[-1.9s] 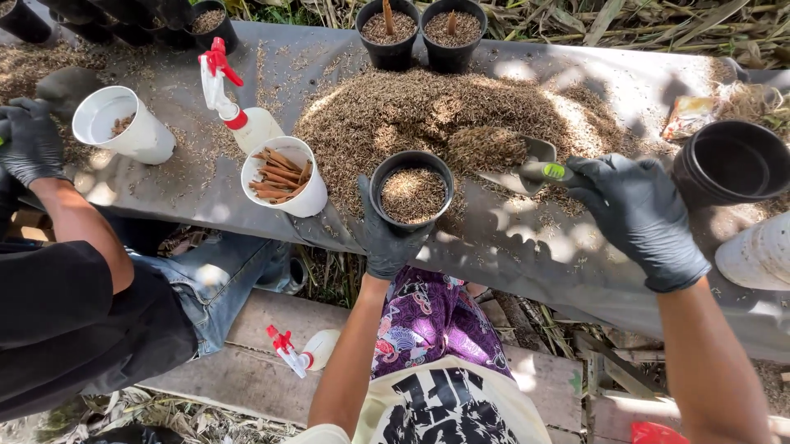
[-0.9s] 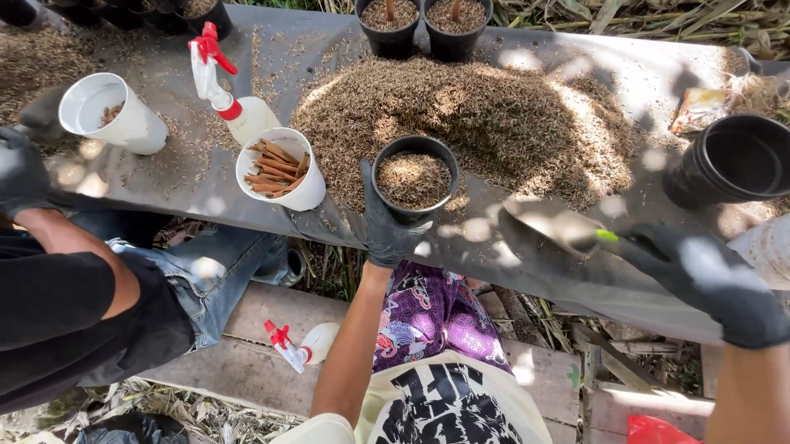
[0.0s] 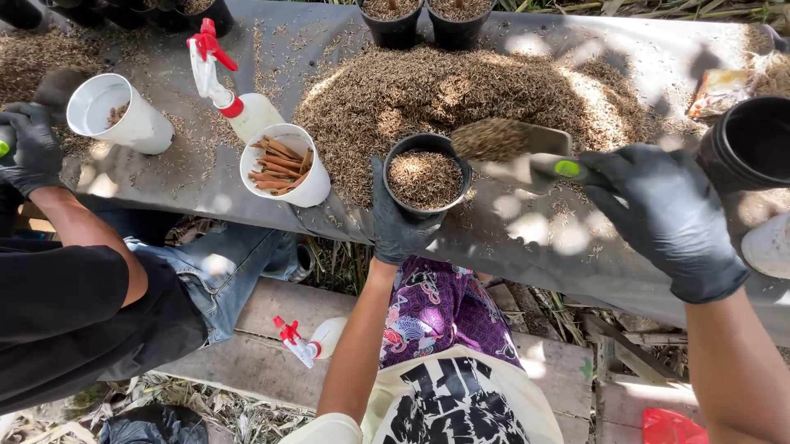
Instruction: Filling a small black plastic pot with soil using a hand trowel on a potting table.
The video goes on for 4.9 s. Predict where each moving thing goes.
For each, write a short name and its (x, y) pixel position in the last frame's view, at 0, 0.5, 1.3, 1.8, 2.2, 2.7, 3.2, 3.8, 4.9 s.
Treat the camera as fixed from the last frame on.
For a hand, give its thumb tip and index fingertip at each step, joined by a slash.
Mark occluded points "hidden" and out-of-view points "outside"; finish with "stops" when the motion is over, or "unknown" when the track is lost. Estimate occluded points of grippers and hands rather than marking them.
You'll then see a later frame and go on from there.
small black plastic pot: (426, 176) (426, 175) (436, 169) (442, 169) (442, 169) (446, 168) (457, 175) (462, 186) (459, 183)
hand trowel with green and black handle: (551, 164) (556, 140) (532, 192) (540, 182) (534, 194) (538, 201) (549, 207) (559, 204) (566, 203)
left hand: (447, 210)/(374, 162) (448, 209)/(375, 159) (464, 209)/(384, 154) (473, 209)/(391, 151) (451, 195)/(384, 159) (441, 193)/(430, 160) (478, 217)/(423, 166) (483, 233)/(460, 174) (458, 233)/(456, 182)
right hand: (584, 177)/(587, 158) (576, 162)/(581, 143) (550, 219)/(553, 200) (560, 217)/(567, 202) (554, 226)/(559, 217) (551, 232)/(566, 223) (559, 230)/(572, 219) (549, 214)/(563, 201) (473, 211)/(474, 182)

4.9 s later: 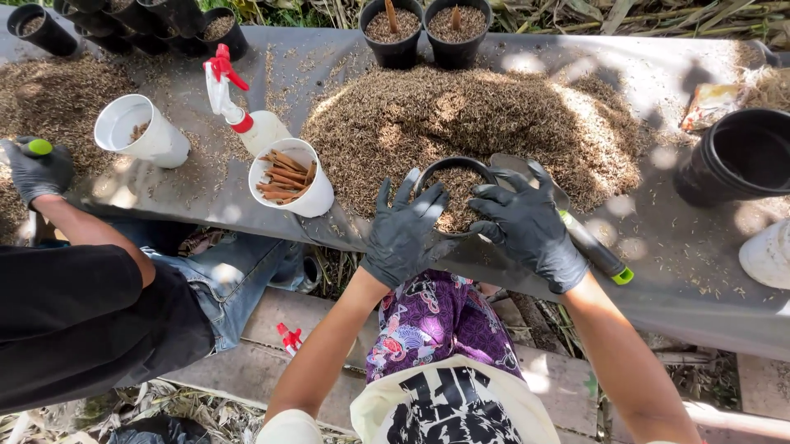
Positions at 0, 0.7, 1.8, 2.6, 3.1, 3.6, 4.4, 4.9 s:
left hand: (455, 244)/(453, 194) (461, 244)/(456, 179) (455, 244)/(449, 214) (449, 243)/(456, 200) (438, 214)/(451, 187) (437, 208)/(436, 188) (452, 237)/(453, 213) (453, 234)/(453, 197)
right hand: (471, 223)/(471, 195) (469, 219)/(463, 180) (460, 243)/(460, 203) (456, 234)/(459, 198) (455, 231)/(455, 183) (466, 227)/(464, 199) (462, 238)/(462, 214) (473, 242)/(459, 194)

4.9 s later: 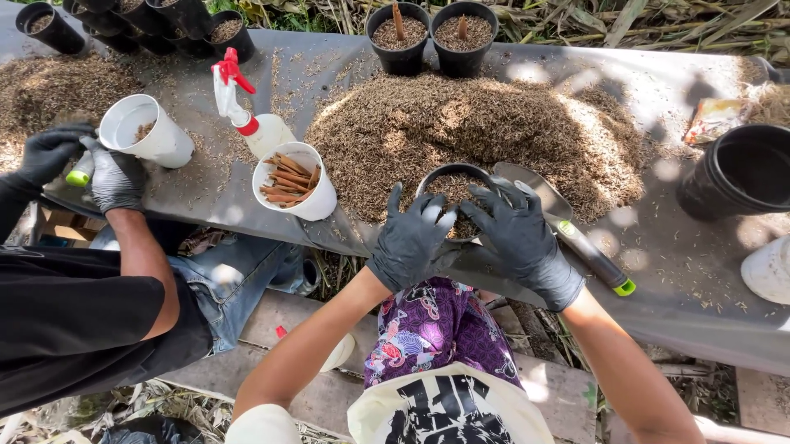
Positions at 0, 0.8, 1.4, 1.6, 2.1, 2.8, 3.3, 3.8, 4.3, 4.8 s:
left hand: (456, 243)/(456, 205) (453, 227)/(462, 199) (446, 239)/(442, 230) (449, 236)/(449, 228) (470, 241)/(476, 214) (476, 230)/(472, 200) (474, 241)/(472, 218) (411, 223)/(410, 196) (276, 183)/(273, 178) (247, 164)/(254, 151)
right hand: (475, 251)/(461, 203) (477, 234)/(464, 191) (484, 245)/(477, 209) (500, 242)/(504, 211) (499, 242)/(513, 210) (497, 242)/(505, 215) (501, 240)/(507, 218) stops

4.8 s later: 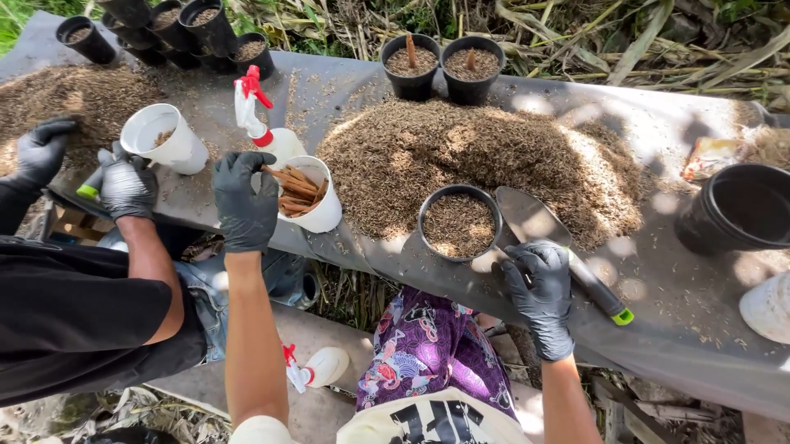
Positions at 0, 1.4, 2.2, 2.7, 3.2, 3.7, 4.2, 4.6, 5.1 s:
brown stick cutting: (279, 174) (449, 210) (440, 216) (447, 212) (443, 210) (448, 208) (453, 209) stops
left hand: (261, 172)/(269, 160) (461, 207)/(459, 185) (461, 220)/(451, 197) (456, 206)/(449, 209) (454, 218)/(446, 204) (463, 216)/(451, 216) (466, 222)/(454, 217) stops

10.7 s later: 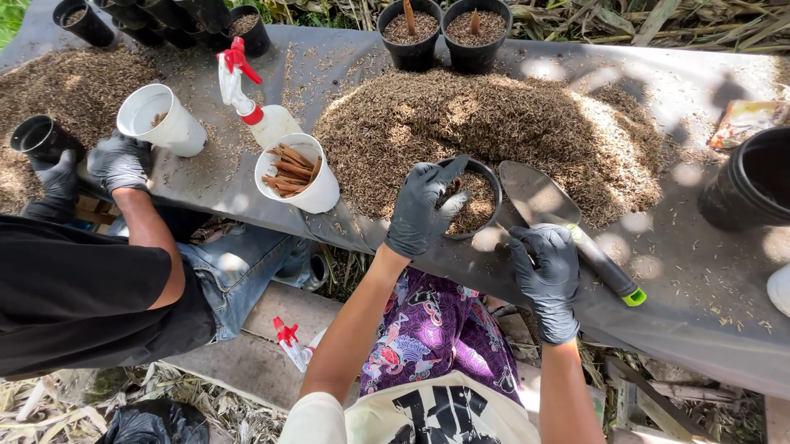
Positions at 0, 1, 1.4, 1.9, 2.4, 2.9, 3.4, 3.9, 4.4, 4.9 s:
left hand: (470, 188)/(458, 166) (462, 240)/(460, 210) (457, 242)/(468, 207) (452, 232)/(461, 205) (458, 239)/(454, 194) (454, 236)/(445, 172) (459, 239)/(446, 177) (443, 230)/(457, 181) (450, 240)/(451, 181) (448, 255)/(444, 202)
right hand: (511, 237)/(511, 229) (512, 235)/(510, 228) (512, 235)/(509, 228) (514, 234)/(510, 228) (514, 236)/(511, 228) (464, 228)/(469, 195) (463, 223)/(463, 186) (458, 209)/(457, 171) (466, 219)/(460, 181) (472, 241)/(470, 203)

